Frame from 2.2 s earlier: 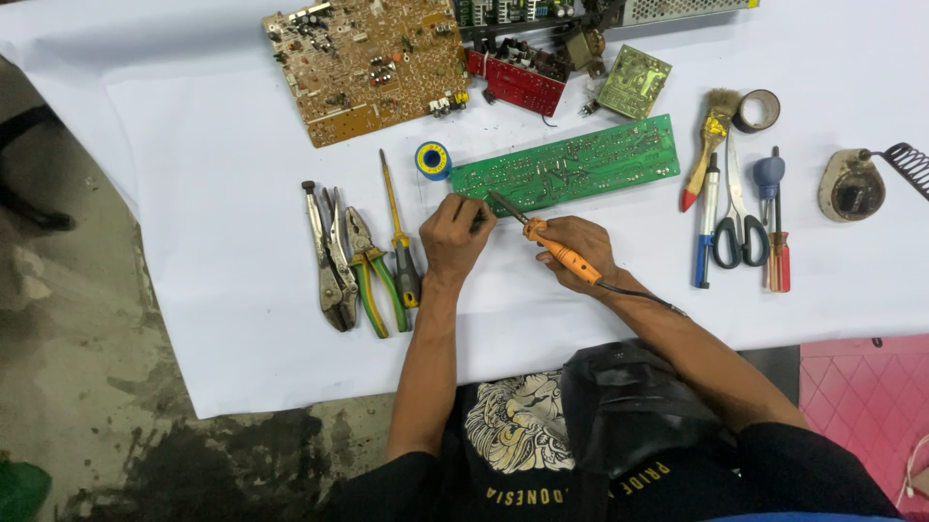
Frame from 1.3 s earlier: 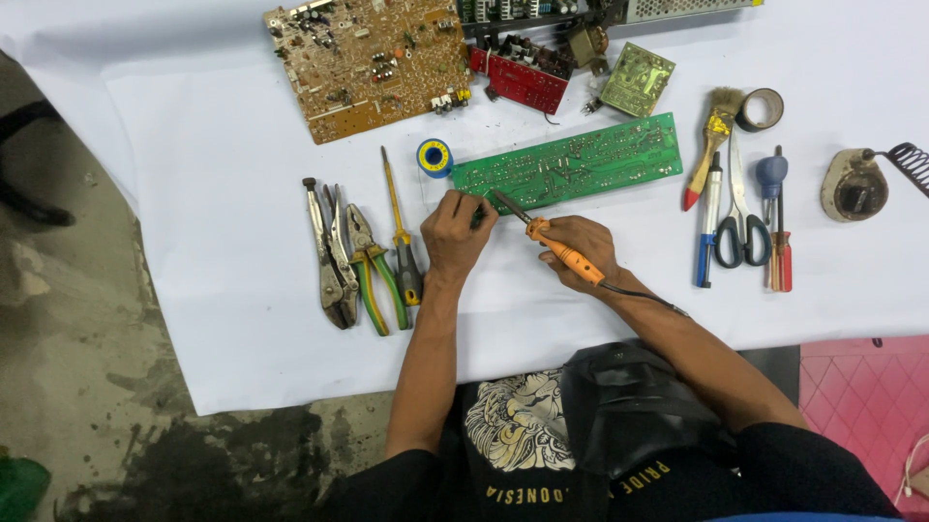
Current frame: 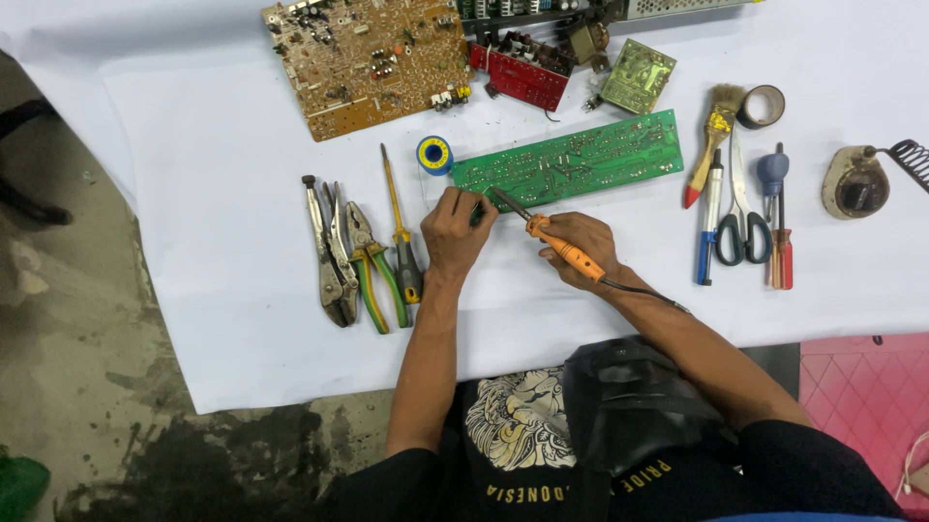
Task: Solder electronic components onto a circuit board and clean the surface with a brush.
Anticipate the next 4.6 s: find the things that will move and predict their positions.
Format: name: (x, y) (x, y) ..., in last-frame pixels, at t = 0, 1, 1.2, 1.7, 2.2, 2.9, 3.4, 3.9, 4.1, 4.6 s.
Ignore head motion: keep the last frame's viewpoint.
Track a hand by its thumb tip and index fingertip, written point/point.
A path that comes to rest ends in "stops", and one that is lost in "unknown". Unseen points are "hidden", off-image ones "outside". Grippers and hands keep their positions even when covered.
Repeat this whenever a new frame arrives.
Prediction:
orange soldering iron: (560, 245) (570, 249) (570, 247) (583, 231) (595, 201) (605, 197) (597, 200) (619, 191) (616, 190) (632, 182)
blue and yellow solder spool: (434, 154) (434, 154) (434, 154) (434, 154) (434, 154) (434, 154) (439, 137) (493, 118) (481, 125) (481, 125)
thin solder wire: (488, 196) (536, 231) (538, 229) (542, 214) (521, 180) (529, 176) (521, 178) (567, 167) (582, 173) (596, 168)
left hand: (477, 198)/(477, 204) (523, 230)/(527, 227) (525, 230)/(531, 227) (527, 218)/(533, 216) (476, 169)/(479, 169) (489, 180)/(482, 169) (455, 143)/(436, 109) (543, 151)/(525, 109) (576, 179)/(579, 161) (585, 170)/(589, 167)
right hand: (536, 251)/(538, 226) (556, 248)/(546, 245) (556, 245)/(543, 240) (562, 220)/(553, 218) (566, 195)/(572, 186) (576, 186)/(580, 180) (566, 191)/(572, 183) (591, 181)/(599, 171) (589, 179)/(596, 168) (601, 167)/(615, 158)

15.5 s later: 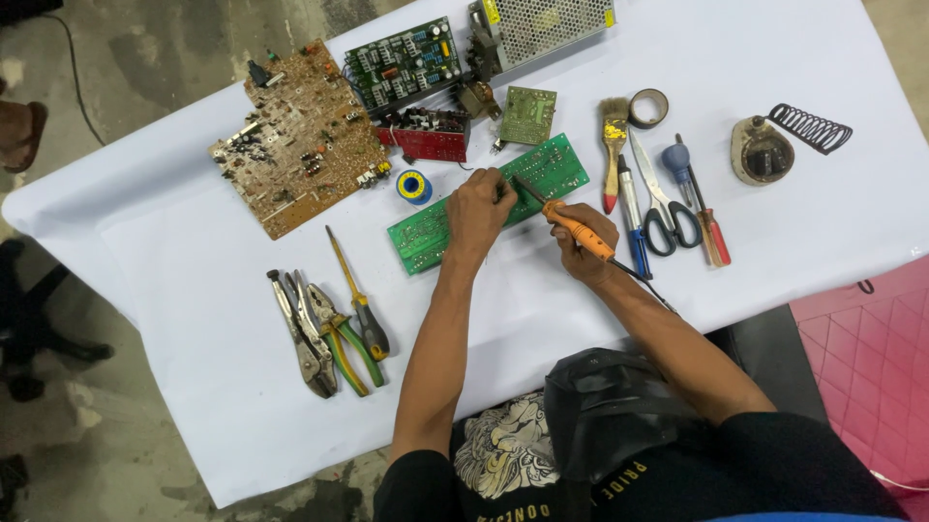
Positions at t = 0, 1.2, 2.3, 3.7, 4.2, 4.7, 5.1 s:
orange soldering iron: (573, 228) (574, 227) (571, 230) (570, 231) (569, 231) (596, 212) (554, 209)
thin solder wire: (507, 177) (507, 176) (508, 183) (507, 184) (506, 184) (524, 185) (526, 193)
left hand: (505, 190)/(501, 191) (504, 189)/(500, 192) (503, 193)/(500, 195) (502, 192)/(498, 196) (502, 194)/(498, 197) (516, 189)/(517, 189) (521, 195)/(524, 194)
right hand: (557, 227)/(558, 210) (556, 229)/(556, 211) (556, 231)/(556, 216) (555, 232)/(555, 217) (554, 233)/(553, 217) (579, 213)/(586, 196) (532, 202)/(533, 196)

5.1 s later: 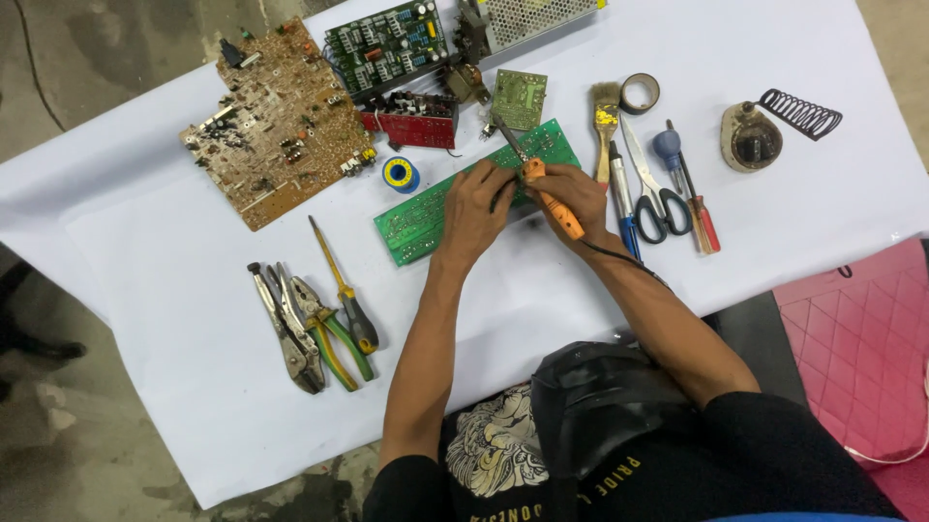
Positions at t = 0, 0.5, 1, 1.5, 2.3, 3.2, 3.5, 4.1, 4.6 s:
orange soldering iron: (547, 194) (555, 188) (575, 175) (607, 218) (601, 222) (598, 226) stops
right hand: (525, 188)/(526, 181) (529, 181)/(533, 174) (548, 170)/(561, 156) (591, 218)/(596, 200) (587, 222)/(587, 204) (582, 223)/(581, 212) (581, 225)/(581, 212) stops

